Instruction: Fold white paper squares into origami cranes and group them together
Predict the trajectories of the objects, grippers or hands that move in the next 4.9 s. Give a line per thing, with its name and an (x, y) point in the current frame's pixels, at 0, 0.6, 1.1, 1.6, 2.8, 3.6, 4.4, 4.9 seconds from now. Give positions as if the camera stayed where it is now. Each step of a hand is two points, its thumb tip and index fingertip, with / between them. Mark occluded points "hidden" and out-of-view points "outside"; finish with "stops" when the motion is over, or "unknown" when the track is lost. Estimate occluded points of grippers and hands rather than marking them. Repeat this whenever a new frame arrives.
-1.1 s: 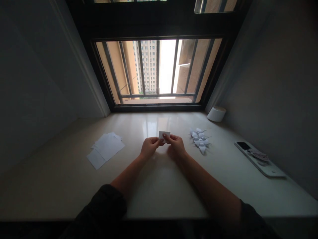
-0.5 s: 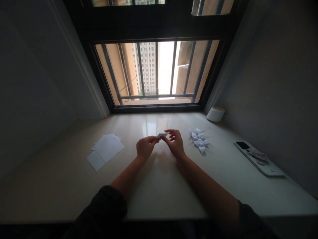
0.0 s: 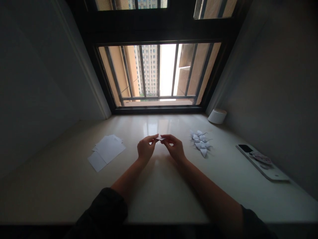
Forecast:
right hand: (163, 140)/(162, 137) (163, 140)/(164, 136) (164, 139)/(165, 137) (164, 138)/(164, 136) (165, 138)/(165, 137) (165, 136)/(166, 136) (165, 137)/(165, 137) (166, 137)/(169, 138)

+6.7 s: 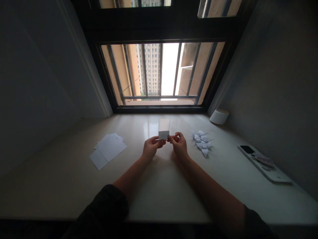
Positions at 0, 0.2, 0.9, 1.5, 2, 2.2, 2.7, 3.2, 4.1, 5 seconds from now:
left hand: (165, 140)/(164, 138) (167, 143)/(166, 140) (161, 136)/(161, 137) (164, 139)/(156, 126) (161, 137)/(160, 135) (161, 136)/(160, 135) (160, 135)/(159, 135) (160, 136)/(158, 135) (163, 139)/(155, 131) (161, 137)/(158, 133)
right hand: (169, 136)/(175, 136) (169, 135)/(171, 135) (163, 141)/(163, 135) (166, 137)/(166, 133) (165, 139)/(165, 136) (165, 138)/(166, 136) (166, 138)/(166, 134) (165, 138)/(165, 135) (166, 138)/(171, 139) (167, 137)/(173, 138)

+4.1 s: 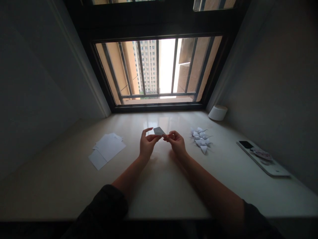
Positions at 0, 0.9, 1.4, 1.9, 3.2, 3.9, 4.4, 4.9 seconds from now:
left hand: (161, 137)/(153, 129) (159, 135)/(157, 131) (159, 136)/(157, 129) (156, 134)/(152, 130) (157, 134)/(158, 137) (156, 132)/(158, 133) stops
right hand: (165, 136)/(170, 137) (165, 135)/(172, 136) (163, 138)/(166, 132) (163, 136)/(162, 132) (163, 138)/(161, 134) (161, 139)/(160, 136) (163, 136)/(162, 137) (159, 140)/(160, 136)

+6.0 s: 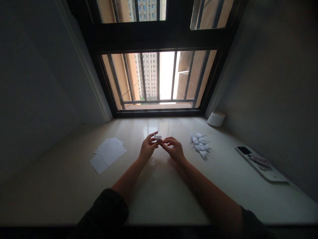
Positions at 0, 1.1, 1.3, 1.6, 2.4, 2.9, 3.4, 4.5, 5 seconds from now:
partly folded white origami paper: (158, 138) (160, 142) (162, 143) (162, 145) (159, 143) (157, 139) (158, 140) (158, 142) (155, 139)
left hand: (162, 141)/(158, 132) (162, 143)/(162, 137) (164, 146)/(164, 141) (165, 148)/(165, 145) (161, 147)/(162, 143) (159, 142)/(159, 139) (160, 143)/(161, 139) (160, 141)/(162, 141) (157, 138)/(158, 134)
right hand: (161, 143)/(162, 143) (164, 144)/(163, 140) (165, 145)/(162, 139) (165, 145)/(162, 141) (167, 142)/(167, 141) (165, 142)/(164, 138) (163, 144)/(163, 137) (163, 143)/(162, 139) (162, 144)/(164, 134)

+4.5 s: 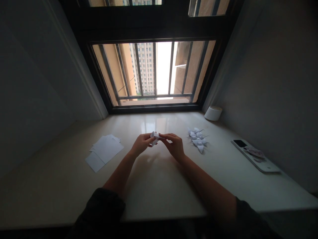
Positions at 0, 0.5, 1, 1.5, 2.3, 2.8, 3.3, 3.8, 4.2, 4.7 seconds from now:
partly folded white origami paper: (155, 137) (152, 135) (155, 135) (156, 135) (160, 134) (160, 134) (162, 133) (164, 134) (161, 137) (160, 137)
left hand: (157, 137)/(159, 137) (154, 133)/(155, 130) (157, 137)/(156, 131) (157, 138)/(156, 133) (159, 138)/(157, 132) (159, 137)/(157, 133) (159, 138)/(160, 132) (163, 140)/(161, 131) (161, 137)/(164, 136) (159, 136)/(162, 135)
right hand: (160, 139)/(159, 135) (159, 139)/(161, 129) (159, 139)/(158, 131) (159, 139)/(158, 131) (161, 137)/(163, 128) (162, 137)/(161, 130) (162, 135)/(163, 130) (164, 134)/(163, 128) (162, 136)/(161, 129) (162, 139)/(159, 132)

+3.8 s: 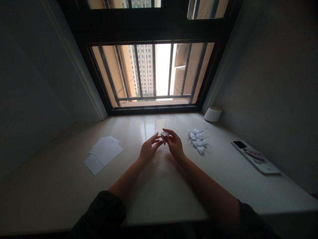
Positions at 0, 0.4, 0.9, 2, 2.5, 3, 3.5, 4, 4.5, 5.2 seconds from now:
partly folded white origami paper: (164, 136) (161, 138) (160, 139) (160, 138) (159, 139) stops
left hand: (163, 142)/(161, 133) (161, 139)/(164, 138) (160, 138)/(162, 136) (160, 138)/(161, 136) (158, 138)/(159, 136) (160, 140)/(159, 137) (158, 139)/(157, 138) (158, 139)/(158, 140) (156, 138)/(155, 135) (158, 140)/(156, 135)
right hand: (164, 136)/(164, 130) (162, 138)/(161, 131) (162, 140)/(159, 134) (162, 140)/(161, 133) (161, 141)/(159, 135) (162, 140)/(161, 137) (162, 139)/(161, 136) (163, 137)/(162, 135) (161, 138)/(161, 135) (161, 140)/(161, 139)

